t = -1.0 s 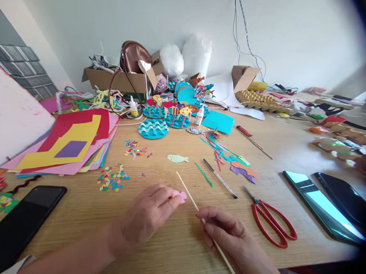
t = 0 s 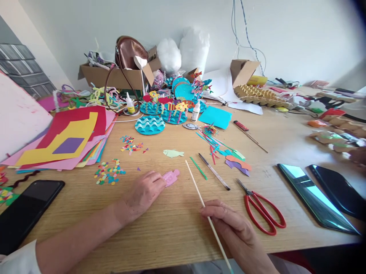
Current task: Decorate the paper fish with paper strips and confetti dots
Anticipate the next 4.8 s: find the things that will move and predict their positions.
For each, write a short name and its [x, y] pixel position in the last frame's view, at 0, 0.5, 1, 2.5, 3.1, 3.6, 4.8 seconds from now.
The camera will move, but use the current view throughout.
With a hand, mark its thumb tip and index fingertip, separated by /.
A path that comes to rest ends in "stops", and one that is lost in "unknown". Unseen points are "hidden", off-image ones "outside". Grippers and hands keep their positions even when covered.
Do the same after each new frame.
thin wooden stick: [205, 208] [191, 195] [185, 198] [189, 190] [189, 190] [189, 191] [191, 200]
left hand: [165, 185]/[165, 188] [158, 194]/[167, 189] stops
right hand: [210, 216]/[200, 215] [207, 210]/[192, 200] [202, 213]/[185, 204] [205, 205]/[190, 197] [204, 206]/[190, 197] [206, 206]/[191, 199] [210, 219]/[190, 206]

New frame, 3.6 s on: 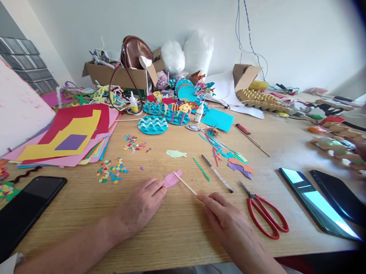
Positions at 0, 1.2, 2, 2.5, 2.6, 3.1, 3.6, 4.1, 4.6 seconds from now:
thin wooden stick: [193, 192] [195, 201] [192, 194] [186, 199] [188, 196] [195, 198] [200, 199] stops
right hand: [210, 207]/[195, 200] [214, 221]/[194, 207] [208, 209]/[193, 203] [204, 214]/[189, 209] [206, 211]/[191, 206] [213, 213]/[197, 202] [217, 218]/[200, 205] [218, 217]/[200, 204] [221, 214]/[204, 202]

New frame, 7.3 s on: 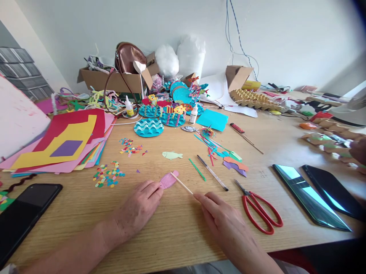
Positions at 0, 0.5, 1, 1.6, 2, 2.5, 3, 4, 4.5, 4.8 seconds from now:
thin wooden stick: [190, 191] [184, 197] [184, 198] [187, 193] [188, 197] [194, 196] [191, 198] [188, 202] [190, 189] [186, 193]
right hand: [206, 207]/[191, 199] [202, 213]/[190, 214] [202, 211]/[188, 208] [203, 207]/[189, 202] [205, 212]/[190, 206] [210, 212]/[194, 202] [209, 214]/[193, 205] [206, 218]/[191, 211] [207, 201]/[192, 194] [203, 205]/[190, 201]

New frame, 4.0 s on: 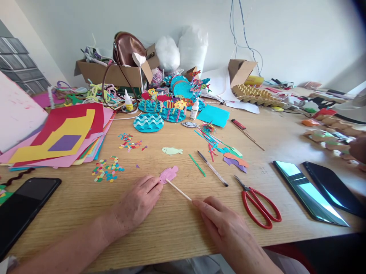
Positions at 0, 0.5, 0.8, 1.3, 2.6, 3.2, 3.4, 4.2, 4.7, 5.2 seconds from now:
thin wooden stick: [187, 197] [190, 185] [186, 188] [186, 191] [206, 183] [189, 185] [187, 193] [188, 149] [193, 153] [193, 154]
left hand: [156, 192]/[165, 186] [155, 191]/[164, 186] [156, 191]/[164, 187] [156, 191]/[163, 187] [158, 180]/[162, 184] [186, 182]/[186, 181] [186, 178]/[182, 182] [109, 167]/[116, 167] [99, 161]/[108, 160] [103, 168]/[108, 169]
right hand: [206, 213]/[190, 206] [206, 197]/[192, 189] [202, 200]/[189, 196] [204, 203]/[188, 196] [211, 192]/[204, 184] [191, 190]/[194, 188] [191, 192]/[187, 193] [184, 156]/[176, 155] [187, 156]/[181, 154] [187, 156]/[181, 155]

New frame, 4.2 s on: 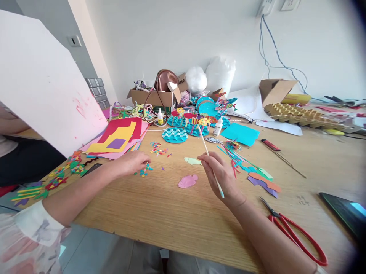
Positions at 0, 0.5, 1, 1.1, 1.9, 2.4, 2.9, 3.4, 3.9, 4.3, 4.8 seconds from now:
thin wooden stick: [209, 156] [213, 161] [213, 162] [213, 161] [213, 161] [212, 162] [201, 159] [204, 160] [199, 166] [196, 168] [190, 176]
left hand: [145, 163]/[148, 165] [139, 158]/[143, 159] [139, 164]/[142, 166] [138, 164]/[141, 167] [137, 164]/[140, 168] [146, 159]/[145, 159] [188, 161]/[187, 156] [196, 161]/[194, 161] [190, 167]/[189, 169] [187, 170]/[186, 174] [178, 185]/[184, 187]
right hand: [204, 161]/[198, 160] [207, 162]/[202, 161] [207, 162]/[202, 162] [207, 163]/[202, 162] [207, 162]/[201, 162] [205, 164]/[199, 163] [193, 160]/[190, 160] [197, 161]/[194, 162] [193, 167]/[189, 166] [192, 169]/[187, 170] [185, 179]/[183, 178]

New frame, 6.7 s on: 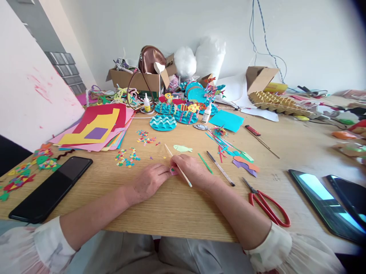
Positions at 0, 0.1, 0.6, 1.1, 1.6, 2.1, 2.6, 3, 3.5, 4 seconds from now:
thin wooden stick: [178, 165] [178, 165] [177, 165] [176, 164] [221, 164] [202, 155] [186, 148] [187, 148] [187, 150] [187, 151]
right hand: [175, 168]/[172, 168] [175, 167]/[172, 167] [175, 166]/[172, 167] [174, 167]/[172, 168] [196, 159]/[188, 159] [187, 160]/[186, 170] [178, 152]/[178, 160] [178, 152]/[178, 160] [177, 155]/[176, 160] [177, 157]/[176, 161]

